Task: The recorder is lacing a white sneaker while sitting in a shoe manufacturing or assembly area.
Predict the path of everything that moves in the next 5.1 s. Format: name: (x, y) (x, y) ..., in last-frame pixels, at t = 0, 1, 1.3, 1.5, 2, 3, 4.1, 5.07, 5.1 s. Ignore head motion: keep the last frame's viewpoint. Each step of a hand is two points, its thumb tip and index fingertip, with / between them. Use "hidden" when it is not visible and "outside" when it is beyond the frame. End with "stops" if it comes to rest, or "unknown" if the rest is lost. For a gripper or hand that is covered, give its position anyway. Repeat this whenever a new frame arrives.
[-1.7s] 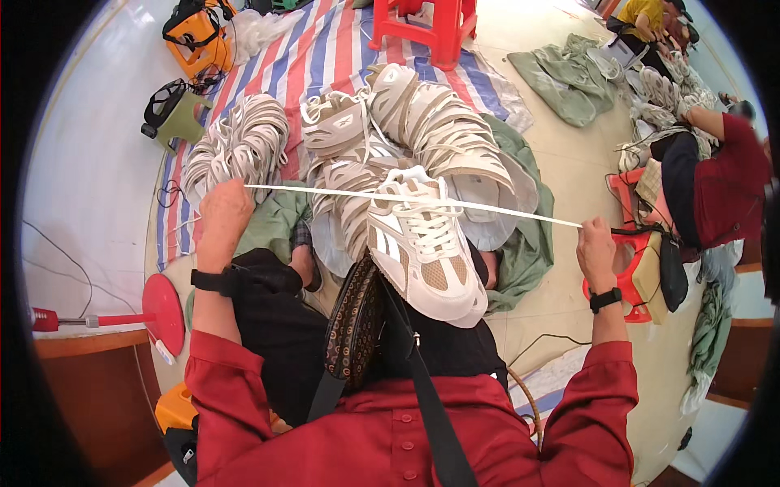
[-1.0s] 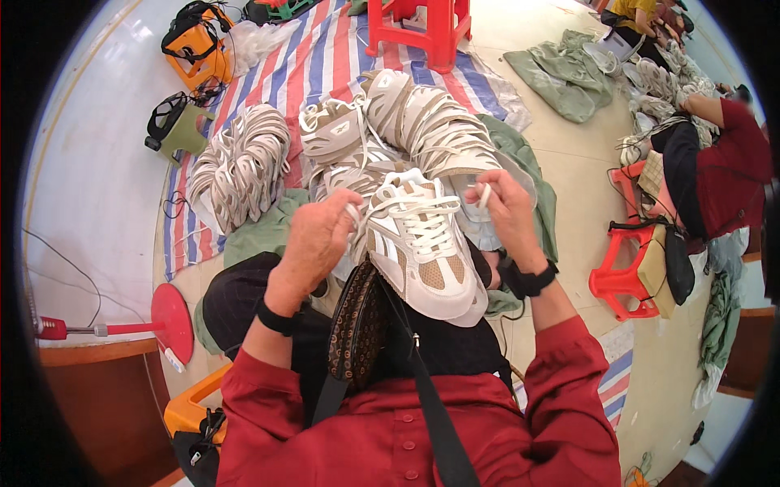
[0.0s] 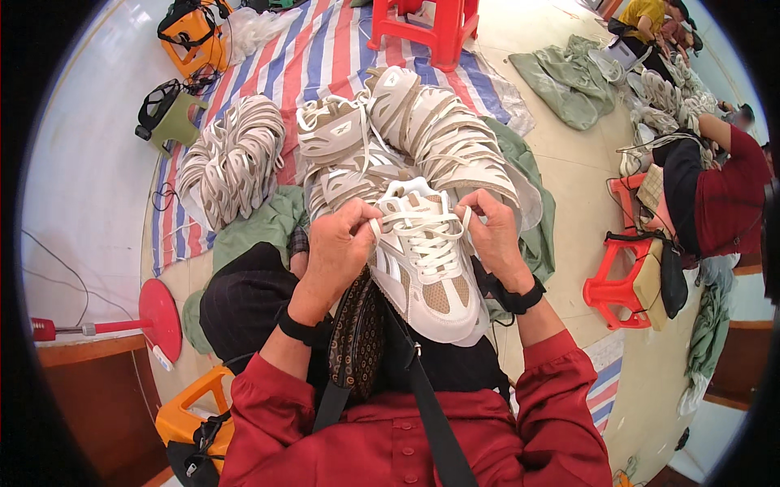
left hand: (369, 220)/(373, 217) (390, 214)/(391, 211) (386, 219)/(392, 215) (382, 213)/(391, 207) (382, 217)/(393, 208) (378, 215)/(378, 217) (384, 213)/(389, 204) (386, 230)/(389, 217) (385, 230)/(389, 218)
right hand: (462, 208)/(464, 208) (454, 207)/(458, 211) (455, 207)/(459, 212) (453, 208)/(459, 213) (453, 207)/(457, 211) (426, 193)/(426, 188) (408, 213)/(407, 208) (482, 177)/(478, 163) (474, 180)/(469, 167)

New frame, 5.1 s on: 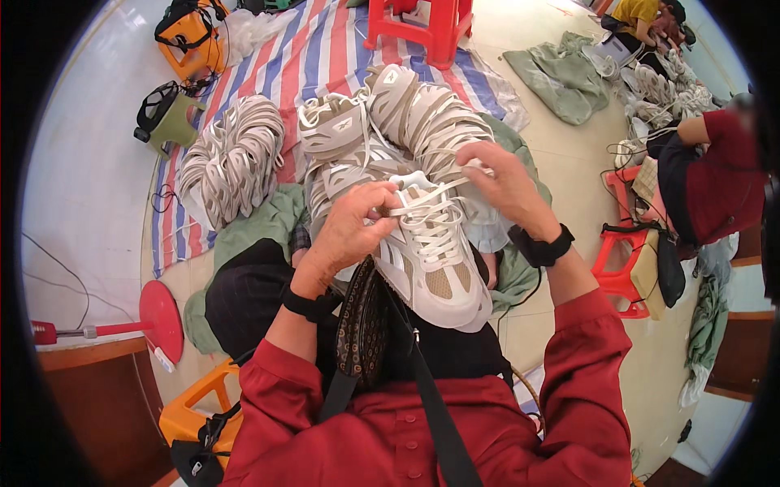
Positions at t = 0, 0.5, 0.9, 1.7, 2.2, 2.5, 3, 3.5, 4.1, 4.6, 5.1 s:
white shoelace: (430, 219) (430, 223) (431, 222) (433, 214) (434, 218) (437, 227) (434, 226) (435, 233) (438, 236) (434, 229) (429, 215)
left hand: (389, 221)/(393, 209) (401, 211)/(404, 203) (389, 194)/(396, 183) (383, 215)/(398, 195) (406, 181)/(413, 178) (427, 203)/(432, 198) (434, 206)/(437, 201) (436, 205)/(438, 198) (438, 212)/(435, 203) (425, 205)/(426, 206) (360, 222)/(358, 223)
right hand: (474, 171)/(469, 159) (441, 194)/(440, 188) (441, 191)/(443, 189) (481, 178)/(479, 173) (471, 202)/(471, 193) (464, 208)/(457, 200) (460, 198)/(458, 199) (452, 201)/(453, 203) (451, 200)/(453, 201) (469, 180)/(457, 194) (488, 162)/(474, 173)

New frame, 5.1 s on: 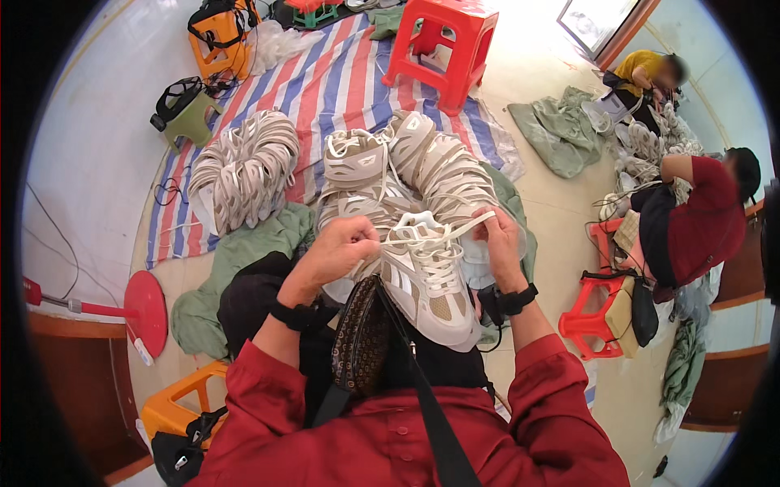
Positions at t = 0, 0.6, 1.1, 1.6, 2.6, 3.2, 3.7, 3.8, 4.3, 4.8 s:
white and beige sneaker upper: (430, 280) (431, 280) (431, 278) (429, 279) (429, 245) (429, 248) (427, 249) (425, 248) (416, 242) (406, 237)
white and beige sneaker upper: hidden hidden hidden hidden (431, 311) (430, 313) (430, 315) (429, 312) (413, 307) (388, 294)
left hand: (374, 249)/(372, 250) (308, 217)/(312, 220) (303, 200)/(300, 210) (374, 239)/(375, 220) (384, 272)/(386, 251) (380, 269)/(384, 247) (378, 269)/(381, 243) (379, 268)/(382, 243) (384, 241)/(392, 233) (378, 217)/(388, 212)
right hand: (485, 209)/(472, 217) (456, 233)/(452, 243) (455, 236)/(452, 244) (456, 281)/(458, 266) (453, 277)/(466, 249) (463, 288)/(461, 268) (453, 291)/(456, 267) (451, 291)/(455, 267) (437, 291)/(442, 278) (415, 290)/(419, 280)

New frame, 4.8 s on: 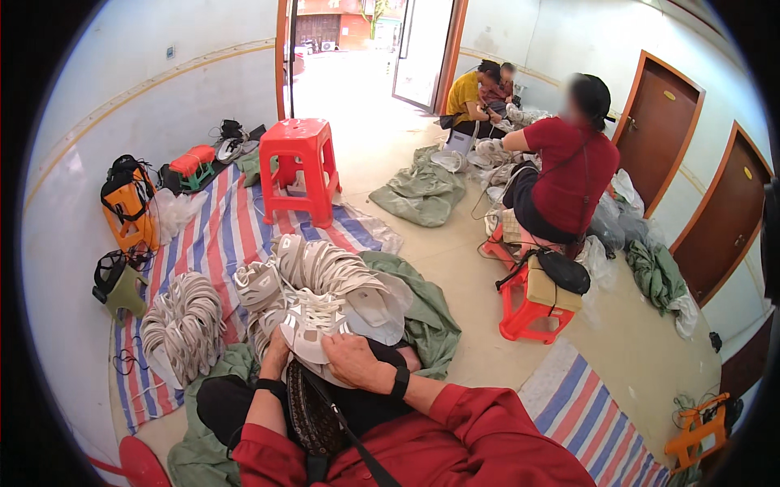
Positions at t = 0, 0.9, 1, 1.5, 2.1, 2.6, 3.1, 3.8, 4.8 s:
white and beige sneaker upper: (316, 325) (354, 322) (347, 320) (330, 310) (345, 319) (342, 326) (358, 313) (362, 300) hidden
white and beige sneaker upper: (319, 369) (335, 357) (337, 356) (337, 356) (332, 356) (332, 356) (332, 356) (332, 356) (344, 346)
left hand: (293, 323)/(300, 318) (311, 333)/(305, 320) (311, 333)/(304, 319) (314, 332)/(306, 318) (298, 319)/(297, 314) (349, 298)/(355, 274) (320, 282)/(335, 259) (342, 313)/(331, 307) (306, 328)/(308, 326)
right hand: (334, 354)/(332, 346) (399, 352)/(394, 339) (391, 351)/(384, 332) (338, 308)/(334, 301) (364, 340)/(358, 322) (358, 348)/(351, 326) (394, 325)/(384, 311) (392, 311)/(385, 307) (389, 332)/(379, 312)

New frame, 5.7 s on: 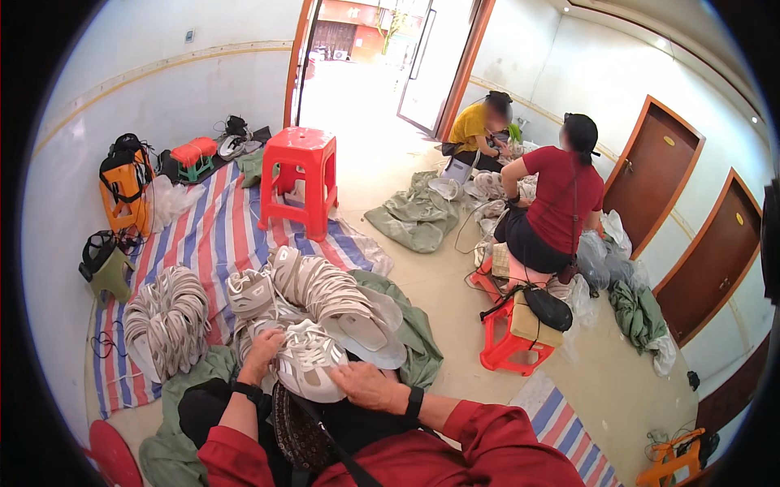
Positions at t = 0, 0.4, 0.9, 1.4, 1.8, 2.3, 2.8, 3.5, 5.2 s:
white and beige sneaker upper: (312, 360) (309, 361) (324, 370) (325, 365) (312, 359) (333, 371) (320, 364) (324, 360) (344, 359)
long stack of nested sneaker uppers: (329, 296) (329, 296) (329, 296) (329, 296) (323, 279) (358, 288) (351, 297) stops
left hand: (282, 339)/(284, 339) (297, 331)/(299, 331) (303, 342)/(310, 336) (302, 342)/(308, 334) (300, 343)/(313, 328) (341, 331)/(353, 328) (312, 335)/(305, 321) (309, 336)/(310, 328) (311, 337)/(305, 341)
right hand: (344, 385)/(334, 373) (352, 401)/(341, 382) (351, 348)/(348, 350) (324, 328)/(324, 330) (318, 313)/(316, 308) (376, 319)/(373, 318) (344, 331)/(340, 329) (355, 344)/(350, 338) (358, 353)/(357, 352)

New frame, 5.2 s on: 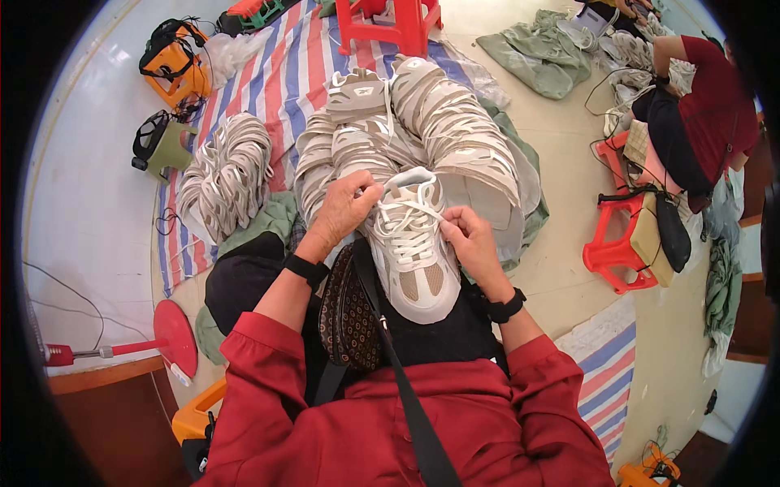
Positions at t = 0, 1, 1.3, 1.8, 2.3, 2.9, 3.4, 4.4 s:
left hand: (378, 192)/(370, 196) (373, 200)/(385, 195) (378, 199)/(387, 191) (383, 198)/(390, 189) (376, 198)/(392, 183) (371, 203)/(385, 186) (370, 212)/(383, 186) (382, 217)/(392, 178)
right hand: (443, 223)/(442, 219) (442, 188)/(434, 181) (437, 207)/(430, 201) (501, 253)/(505, 248) (558, 318)/(560, 296) (389, 222)/(392, 217) (424, 261)/(424, 244) (411, 352)/(400, 347)

